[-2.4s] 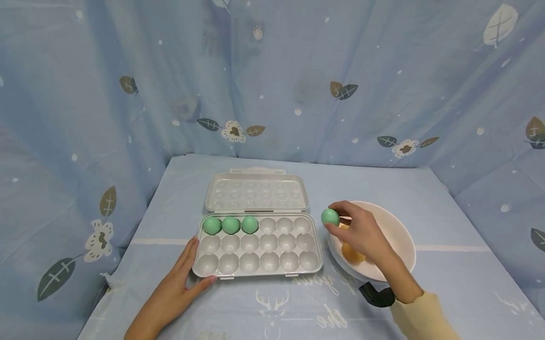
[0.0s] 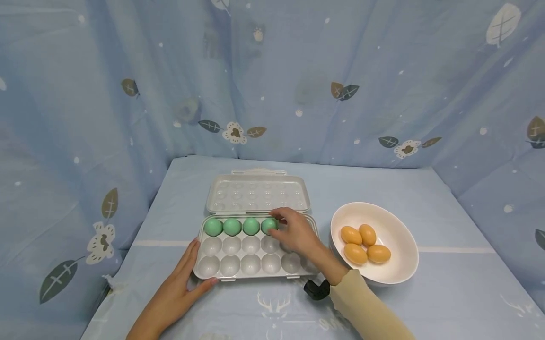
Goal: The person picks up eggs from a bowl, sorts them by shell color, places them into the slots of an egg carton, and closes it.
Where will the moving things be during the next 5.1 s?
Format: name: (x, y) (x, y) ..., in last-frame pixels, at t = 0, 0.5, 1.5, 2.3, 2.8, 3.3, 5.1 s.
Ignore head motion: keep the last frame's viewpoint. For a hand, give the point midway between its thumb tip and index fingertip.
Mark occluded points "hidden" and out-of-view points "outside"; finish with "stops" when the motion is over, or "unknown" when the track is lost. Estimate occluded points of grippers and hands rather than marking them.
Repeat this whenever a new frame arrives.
orange-brown egg: (351, 236) (351, 236) (351, 236) (349, 234) (341, 235) (340, 236) (299, 216)
right hand: (266, 222) (284, 211) (340, 216) (351, 234) (339, 236) (334, 237) (293, 216)

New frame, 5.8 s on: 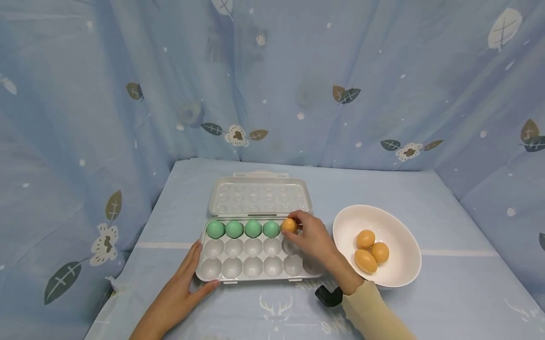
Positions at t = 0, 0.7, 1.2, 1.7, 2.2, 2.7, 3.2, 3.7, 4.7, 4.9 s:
orange-brown egg: (289, 227) (280, 222) (262, 222) (230, 235) (216, 243) stops
right hand: (283, 226) (274, 222) (254, 223) (223, 236) (207, 244) (208, 245) (227, 231) (274, 219) (348, 238) (356, 245)

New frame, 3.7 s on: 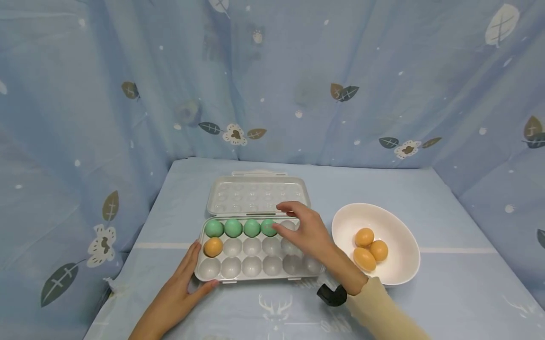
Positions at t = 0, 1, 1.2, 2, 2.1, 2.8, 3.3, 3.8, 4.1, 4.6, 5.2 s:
orange-brown egg: (364, 259) (364, 259) (364, 259) (353, 255) (351, 254) (346, 242) (341, 223) (311, 218) (292, 221) (263, 227) (238, 240)
right hand: (273, 218) (347, 236) (355, 243) (348, 257) (345, 256) (340, 241) (336, 222) (306, 218) (286, 220) (256, 229) (230, 240)

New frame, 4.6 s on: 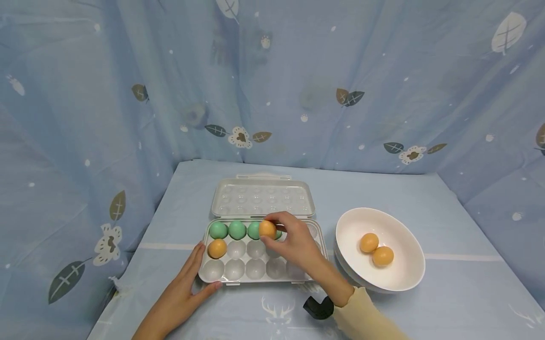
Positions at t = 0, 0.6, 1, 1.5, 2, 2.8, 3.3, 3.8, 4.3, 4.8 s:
orange-brown egg: (267, 230) (242, 241) (236, 246) stops
orange-brown egg: (369, 243) (369, 243) (369, 243) (369, 243) (369, 243) (369, 243) (369, 243) (369, 243) (369, 242) (357, 248)
right hand: (260, 231) (234, 242) (228, 246) (228, 247) (244, 236) (297, 224) (331, 229) (356, 235) (363, 240) (353, 252)

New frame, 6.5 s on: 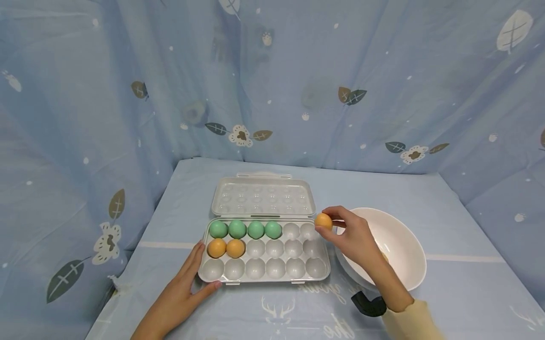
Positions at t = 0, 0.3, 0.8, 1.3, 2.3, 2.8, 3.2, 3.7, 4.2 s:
orange-brown egg: (324, 223) (309, 223) (286, 228) (264, 236) (255, 248) stops
right hand: (318, 223) (303, 224) (280, 229) (257, 238) (247, 249) (251, 245) (266, 239) (290, 237) (313, 232)

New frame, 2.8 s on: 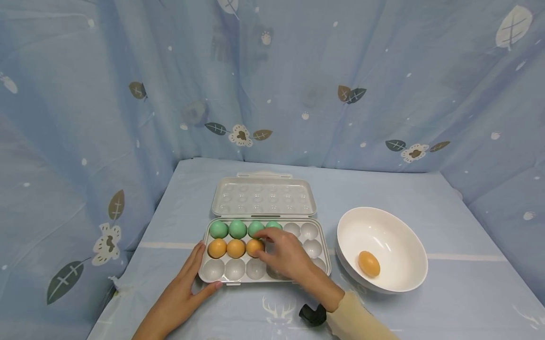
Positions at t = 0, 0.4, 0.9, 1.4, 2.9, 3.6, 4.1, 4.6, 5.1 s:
orange-brown egg: (369, 263) (369, 263) (369, 263) (369, 263) (369, 263) (357, 260) (346, 255) (349, 247) (344, 234)
right hand: (252, 245) (267, 239) (290, 236) (313, 231) (368, 251) (355, 258) (345, 254) (348, 243) (343, 230)

